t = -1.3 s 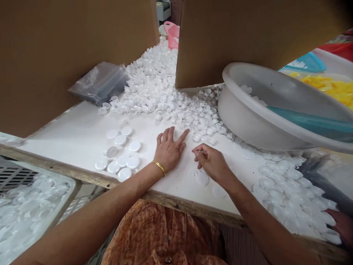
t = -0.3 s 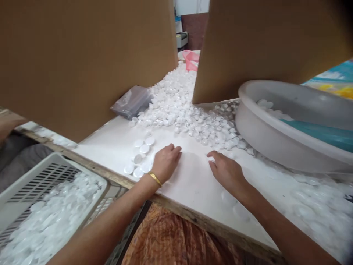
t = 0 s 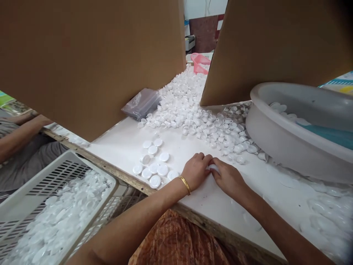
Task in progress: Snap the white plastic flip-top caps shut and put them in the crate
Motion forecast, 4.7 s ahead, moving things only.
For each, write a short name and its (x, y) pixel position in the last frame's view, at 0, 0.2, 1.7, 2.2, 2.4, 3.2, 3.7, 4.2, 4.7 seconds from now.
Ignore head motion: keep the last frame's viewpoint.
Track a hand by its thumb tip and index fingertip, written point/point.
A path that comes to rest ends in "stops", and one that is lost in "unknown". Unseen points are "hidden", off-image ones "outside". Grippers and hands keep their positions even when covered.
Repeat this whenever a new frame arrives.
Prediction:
bunch of closed white caps: (153, 162) (153, 162) (153, 162) (153, 162) (153, 162) (153, 162) (153, 162) (159, 168) (159, 168)
white plastic cap: hidden hidden (201, 158) (199, 167) (199, 167) (200, 166) (199, 165) (182, 174) hidden
left hand: (209, 170)/(212, 162) (213, 169)/(214, 162) (198, 158)/(201, 157) (196, 169)/(200, 165) (196, 171)/(200, 164) (197, 174)/(201, 168) (196, 177)/(201, 171) (153, 145)/(155, 139) (157, 140)/(158, 132)
right hand: (214, 169)/(208, 165) (216, 168)/(212, 164) (208, 160)/(204, 160) (206, 172)/(198, 170) (205, 173)/(199, 170) (203, 171)/(199, 172) (205, 175)/(200, 171) (182, 183)/(178, 169) (165, 193)/(164, 161)

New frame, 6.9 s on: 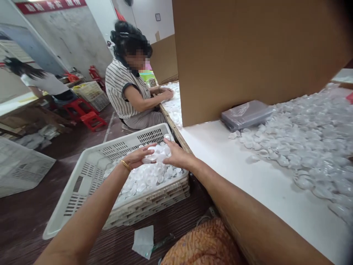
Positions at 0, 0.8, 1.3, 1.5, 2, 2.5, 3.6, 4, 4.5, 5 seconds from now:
left hand: (153, 149)/(158, 148) (248, 207)/(250, 203) (160, 144)/(159, 141) (183, 153)/(184, 149) outside outside outside (301, 252)/(287, 255) (281, 202)/(278, 198) (323, 249)/(336, 246)
right hand: (164, 161)/(162, 138) (280, 237)/(274, 230) (180, 166)/(182, 152) (200, 194)/(193, 177) outside outside outside outside outside outside

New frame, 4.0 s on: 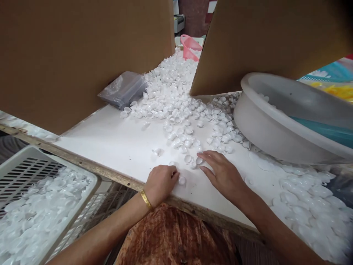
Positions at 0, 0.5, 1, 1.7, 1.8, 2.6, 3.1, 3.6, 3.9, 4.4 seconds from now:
small white cap piece: (200, 160) (212, 170) (210, 171) hidden hidden (208, 171) stops
white plastic cap: hidden hidden hidden hidden hidden hidden hidden hidden (228, 185) (156, 156)
left hand: (176, 173)/(172, 181) (160, 151)/(160, 149) (182, 161)/(185, 154) (178, 155)/(175, 165) (178, 156)/(174, 165) (165, 149)/(164, 147) (174, 137)/(172, 137) (170, 138)/(165, 142) (177, 142)/(177, 142) (158, 154)/(160, 153)
right hand: (205, 166)/(199, 155) (208, 168)/(207, 170) (210, 174)/(204, 169) (184, 150)/(185, 151) (184, 150)/(185, 154) (182, 146)/(178, 145) (181, 151)/(177, 151) (224, 169)/(222, 167) (226, 188)/(227, 186) (166, 159)/(162, 154)

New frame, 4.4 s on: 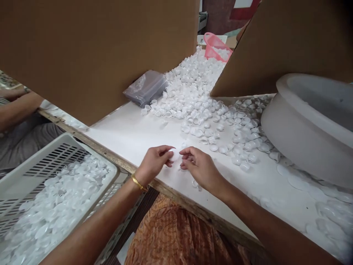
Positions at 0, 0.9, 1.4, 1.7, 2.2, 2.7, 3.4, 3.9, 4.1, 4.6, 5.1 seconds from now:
white plastic cap: (176, 156) (171, 154) (173, 153) (167, 154) (161, 151) stops
white plastic cap: hidden hidden hidden hidden (253, 194) (185, 162) (183, 161) stops
left hand: (178, 154)/(178, 153) (174, 154)/(174, 151) (175, 153)/(176, 150) (167, 152)/(166, 147) (192, 169)/(194, 167) (182, 162)/(184, 165) (183, 180)/(182, 173) (175, 163)/(175, 156) (176, 162)/(176, 158) (178, 154)/(179, 155) (179, 157)/(179, 158)
right hand: (185, 160)/(181, 154) (178, 164)/(170, 157) (173, 164)/(169, 158) (216, 170)/(210, 163) (250, 192)/(252, 195) (188, 161)/(185, 160) (197, 167)/(193, 166) (188, 164)/(183, 164) (186, 165)/(182, 169) (187, 170)/(179, 167) (186, 173)/(180, 168)

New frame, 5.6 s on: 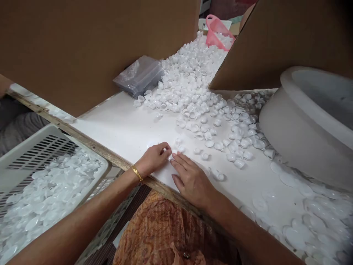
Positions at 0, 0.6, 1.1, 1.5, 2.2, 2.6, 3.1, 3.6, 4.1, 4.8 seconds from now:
white plastic cap: (171, 156) hidden hidden hidden (158, 170) (154, 167) (148, 163) stops
white plastic cap: hidden hidden hidden hidden hidden hidden hidden (259, 193) (190, 164) (188, 165)
left hand: (170, 151)/(171, 154) (190, 135)/(191, 121) (184, 133)/(184, 119) (180, 138)/(181, 124) (167, 127)/(170, 115) (159, 124)/(158, 114) (150, 128)/(150, 125) (174, 163)/(173, 162) (188, 165)/(188, 163) (187, 165)/(185, 164)
right hand: (174, 174)/(170, 160) (202, 159)/(195, 153) (182, 169)/(175, 164) (172, 173)/(169, 169) (168, 179)/(162, 170) (152, 170)/(151, 169) (222, 172)/(216, 169) (262, 192)/(265, 195) (195, 171)/(191, 171) (195, 176)/(188, 172)

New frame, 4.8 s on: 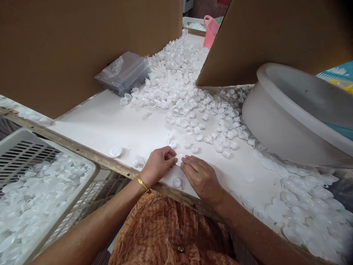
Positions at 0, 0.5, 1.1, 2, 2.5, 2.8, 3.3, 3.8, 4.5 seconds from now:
white plastic cap: (179, 159) hidden hidden (171, 166) (179, 158) (189, 164) (196, 170) (193, 173) hidden
left hand: (178, 159)/(176, 159) (193, 138)/(198, 129) (197, 138)/(202, 126) (176, 125)/(181, 120) (181, 160)/(179, 148) (184, 169)/(194, 156) (189, 174)/(199, 162) (191, 175)/(197, 169) (148, 151)/(147, 143)
right hand: (186, 170)/(180, 166) (188, 168)/(183, 166) (190, 172)/(183, 164) (183, 172)/(183, 159) (186, 163)/(184, 147) (191, 170)/(189, 155) (197, 175)/(194, 163) (195, 178)/(190, 169) (235, 161)/(231, 158)

